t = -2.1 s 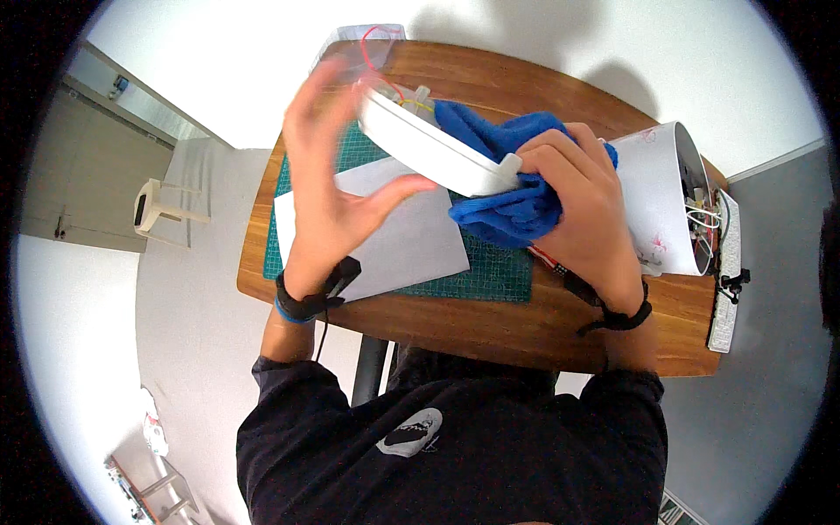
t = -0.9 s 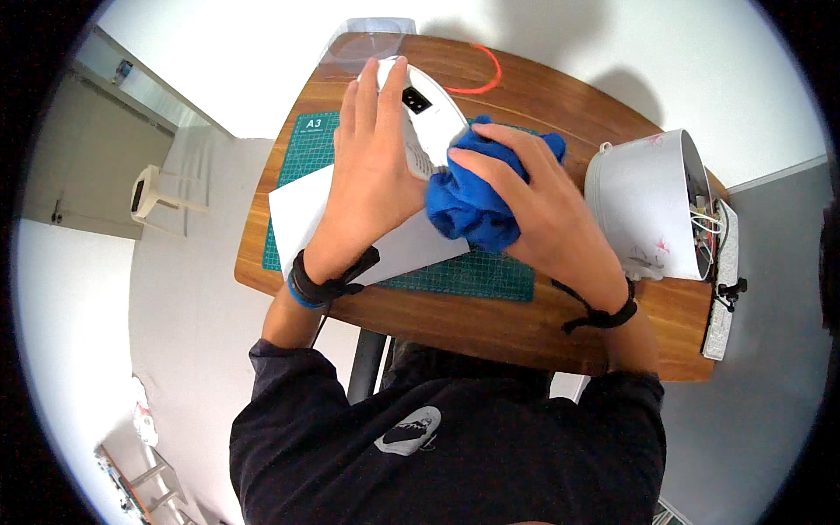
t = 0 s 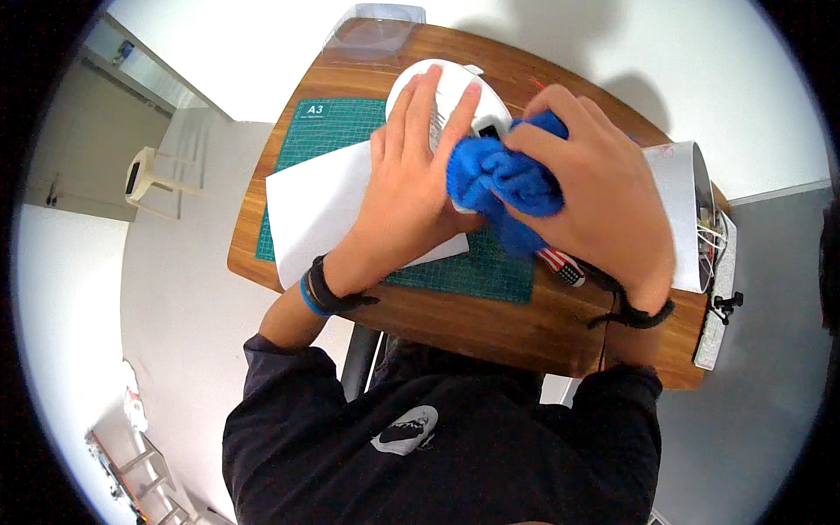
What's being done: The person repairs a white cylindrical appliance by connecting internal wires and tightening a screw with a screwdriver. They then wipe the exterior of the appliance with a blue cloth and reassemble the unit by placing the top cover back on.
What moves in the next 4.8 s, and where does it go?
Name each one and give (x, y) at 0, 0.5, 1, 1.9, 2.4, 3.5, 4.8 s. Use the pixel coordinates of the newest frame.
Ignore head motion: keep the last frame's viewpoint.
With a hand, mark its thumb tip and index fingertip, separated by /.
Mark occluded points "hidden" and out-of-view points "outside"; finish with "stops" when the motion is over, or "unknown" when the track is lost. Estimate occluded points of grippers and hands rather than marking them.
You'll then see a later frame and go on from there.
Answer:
white round vented appliance cover: (446, 121) (433, 129) (387, 140) (380, 122) (327, 125) (422, 150) (792, 241)
blue cloth: (505, 181) (509, 170) (514, 130) (540, 155) (540, 155) (531, 140) (584, 158)
left hand: (476, 212)/(478, 90) (462, 204)/(434, 75) (412, 180)/(342, 81) (384, 187)/(269, 97) (350, 198)/(271, 85) (420, 236)/(363, 133) (692, 174)/(698, 130)
right hand: (516, 188)/(517, 146) (499, 150)/(504, 100) (534, 113)/(567, 73) (534, 273)/(520, 240) (536, 289)/(530, 245) (510, 195)/(510, 188) (778, 285)/(815, 265)

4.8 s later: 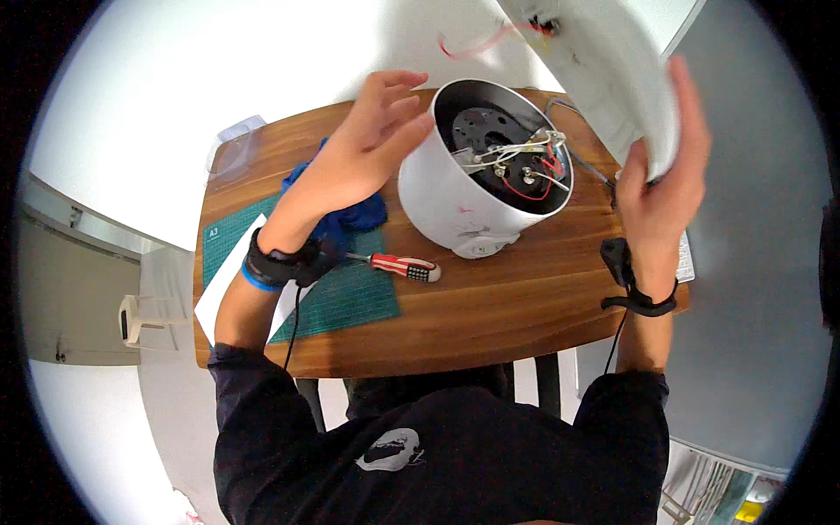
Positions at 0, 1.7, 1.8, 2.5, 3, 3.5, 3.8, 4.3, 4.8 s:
white round vented appliance cover: (606, 72) (507, 150) (509, 151) (505, 145) (495, 148) (461, 150) (441, 143) stops
white cylindrical rice cooker body: (483, 168) (471, 198) (471, 199) (474, 198) (468, 198) (454, 208) stops
left hand: (422, 122)/(420, 77) (470, 198)/(440, 92) (472, 193)/(442, 89) (471, 205)/(443, 90) (467, 208)/(444, 97) (420, 217)/(399, 109) (416, 202)/(377, 115) (411, 199)/(372, 110) (429, 214)/(373, 104)
right hand: (643, 137)/(657, 63) (509, 215)/(511, 162) (510, 214)/(512, 161) (519, 207)/(532, 180) (508, 213)/(512, 177) (504, 206)/(492, 145) (485, 195)/(466, 136) (482, 200)/(466, 136) (496, 201)/(480, 141)

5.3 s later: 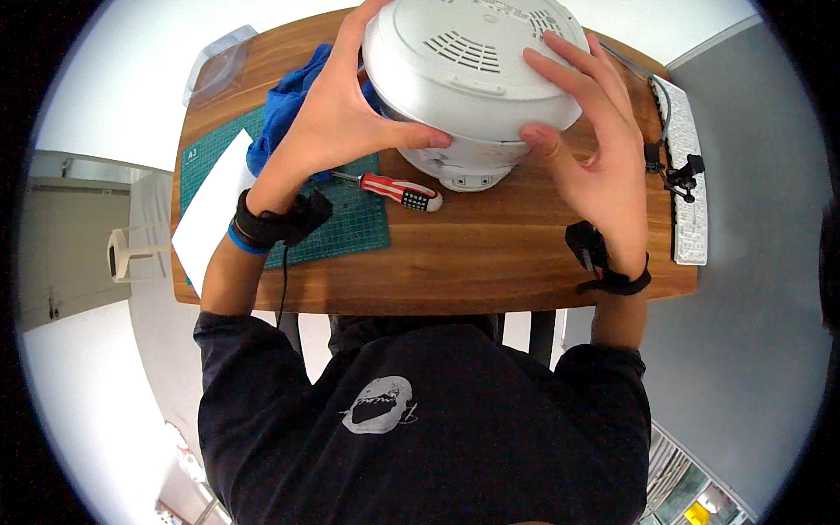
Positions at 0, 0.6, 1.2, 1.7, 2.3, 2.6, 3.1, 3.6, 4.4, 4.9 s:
white round vented appliance cover: (475, 50) (458, 42) (476, 18) (440, 31) (437, 24) (368, 6) (370, 20) (289, 63) (294, 62) (299, 74)
white cylindrical rice cooker body: (466, 134) (456, 125) (467, 104) (447, 102) (436, 87) (427, 57) (427, 51) (379, 55) (369, 48) (383, 58)
left hand: (442, 147)/outside (408, 134)/(396, 8) (433, 121)/(424, 2) (436, 127)/(460, 40) (426, 115)/(455, 51) (385, 63)/(365, 8) (358, 19)/outside (272, 29)/(284, 6) (278, 24)/outside (278, 36)/(296, 10)
right hand: (522, 129)/(525, 59) (528, 137)/(528, 42) (528, 121)/(530, 25) (483, 122)/(473, 28) (490, 104)/(520, 15) (494, 87)/(519, 52) (478, 77)/(484, 59) (470, 52)/(480, 12) (461, 35)/outside (467, 40)/(476, 16)

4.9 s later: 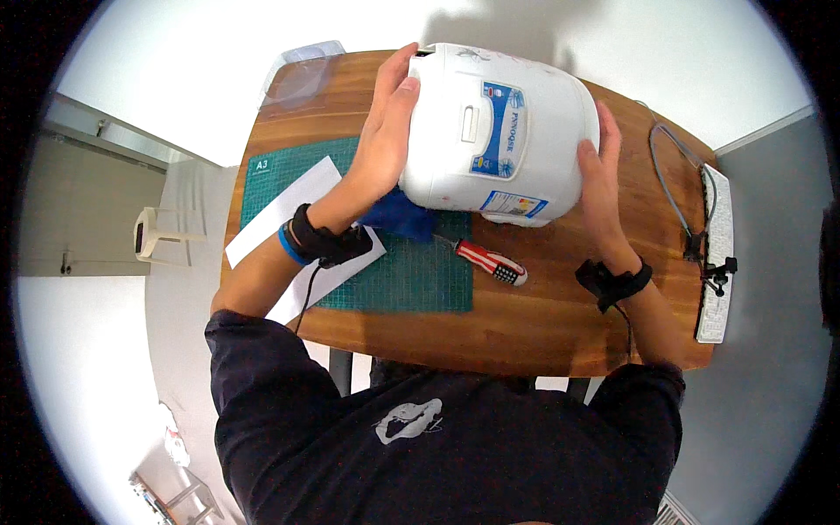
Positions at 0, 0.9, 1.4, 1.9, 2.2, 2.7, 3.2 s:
white round vented appliance cover: (415, 125) (493, 164) hidden hidden hidden hidden hidden
white cylindrical rice cooker body: (503, 134) (584, 163) (553, 160) (514, 157) (509, 159) (530, 144) (558, 149)
left hand: (405, 80)/(417, 51) (503, 165)/(511, 144) (457, 202)/(468, 172) (420, 238)/(430, 225) (427, 234)/(435, 220) (457, 173)/(451, 76) (503, 172)/(490, 61)
right hand: (581, 137)/(584, 106) (625, 189)/(664, 127) (581, 198)/(612, 108) (541, 190)/(544, 99) (543, 191)/(544, 100) (571, 208)/(615, 111) (598, 222)/(654, 131)

